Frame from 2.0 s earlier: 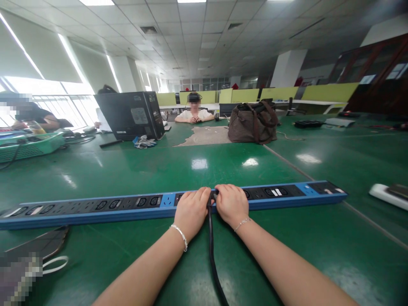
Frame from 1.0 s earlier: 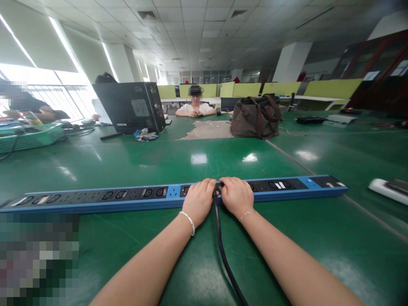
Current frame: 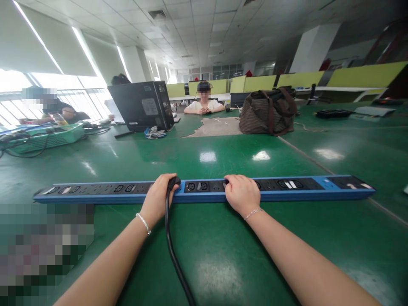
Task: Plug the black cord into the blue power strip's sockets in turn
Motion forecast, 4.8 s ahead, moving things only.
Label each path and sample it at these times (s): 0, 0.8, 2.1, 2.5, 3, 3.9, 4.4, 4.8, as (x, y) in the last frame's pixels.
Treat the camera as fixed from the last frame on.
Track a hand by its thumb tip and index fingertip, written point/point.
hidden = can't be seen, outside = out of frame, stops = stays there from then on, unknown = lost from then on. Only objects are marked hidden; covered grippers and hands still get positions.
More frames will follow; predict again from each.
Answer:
black power cord with plug: (173, 182) (177, 186) (176, 187) (167, 180) (128, 179) (136, 182) (137, 185) (138, 185)
left hand: (177, 185)/(176, 177) (179, 190)/(180, 181) (181, 189)/(179, 181) (174, 183)/(171, 175) (135, 179)/(133, 172) (142, 184)/(141, 175) (143, 187)/(143, 178) (144, 187)/(144, 178)
right hand: (230, 182)/(225, 179) (230, 182)/(225, 179) (228, 181)/(225, 179) (209, 195)/(209, 181) stops

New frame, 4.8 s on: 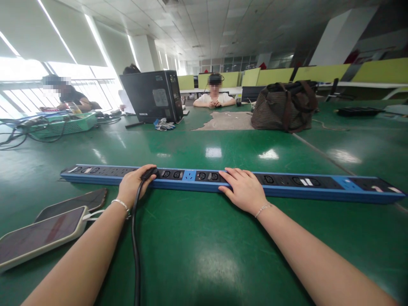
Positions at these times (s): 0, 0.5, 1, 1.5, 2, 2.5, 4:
black power cord with plug: (149, 173) (149, 175) (150, 174) (142, 168) (182, 173) (187, 176) (186, 179)
left hand: (155, 175)/(155, 167) (154, 176)/(154, 167) (156, 175)/(155, 167) (148, 169)/(145, 162) (183, 174)/(186, 165) (185, 179)/(191, 168) (184, 183)/(186, 167)

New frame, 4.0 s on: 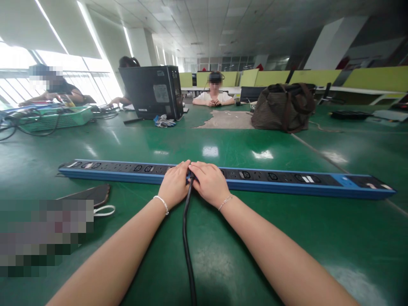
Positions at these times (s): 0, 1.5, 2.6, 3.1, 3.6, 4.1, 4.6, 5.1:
black power cord with plug: (191, 176) (194, 174) (242, 168) (235, 172) stops
right hand: (192, 179)/(187, 168) (196, 174)/(189, 166) (236, 171)/(235, 163) (232, 173)/(227, 166) (233, 176)/(230, 166) stops

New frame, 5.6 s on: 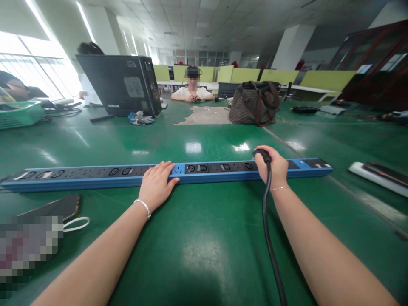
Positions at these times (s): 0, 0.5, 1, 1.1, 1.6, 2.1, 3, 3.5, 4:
black power cord with plug: (263, 155) (270, 161) (268, 166) (268, 165) (267, 167) (266, 165) (303, 160) (302, 159) (300, 162)
right hand: (256, 153)/(256, 148) (263, 158)/(259, 155) (261, 164)/(256, 159) (260, 164)/(256, 159) (261, 164)/(258, 159) (260, 164)/(258, 160) (300, 158)/(295, 157) (297, 159)/(293, 157) (292, 162)/(288, 158)

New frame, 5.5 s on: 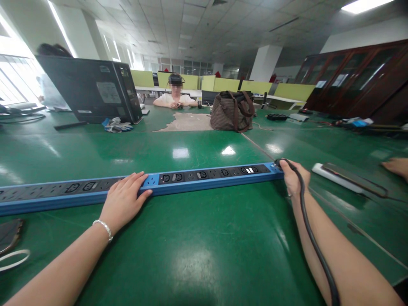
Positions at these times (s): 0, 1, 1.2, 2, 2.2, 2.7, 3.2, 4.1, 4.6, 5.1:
black power cord with plug: (284, 162) (279, 166) (281, 167) (275, 162) (272, 160) (269, 157) (260, 154) (261, 158) (260, 158) (251, 158)
left hand: (150, 189)/(147, 176) (150, 189)/(147, 176) (150, 190)/(146, 176) (166, 181)/(164, 168) (168, 179)/(164, 166) (166, 176)/(163, 164) stops
right hand: (281, 163)/(282, 161) (275, 166)/(274, 164) (275, 165)/(273, 164) (270, 162)/(268, 160) (267, 159)/(265, 157) (263, 155)/(261, 155) (257, 152)/(256, 151) (255, 158)/(255, 154) (256, 157)/(254, 155) unknown

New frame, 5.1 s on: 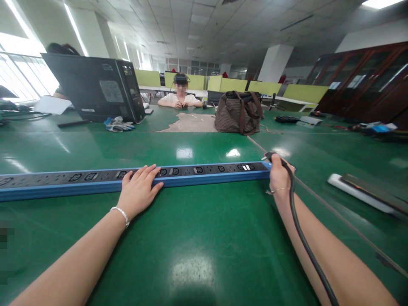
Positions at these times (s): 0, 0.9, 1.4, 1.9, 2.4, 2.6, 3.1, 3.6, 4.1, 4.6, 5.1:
black power cord with plug: (257, 166) (235, 166) (236, 168) (237, 168) (223, 164) (201, 166) (191, 167) (190, 169) (189, 171) stops

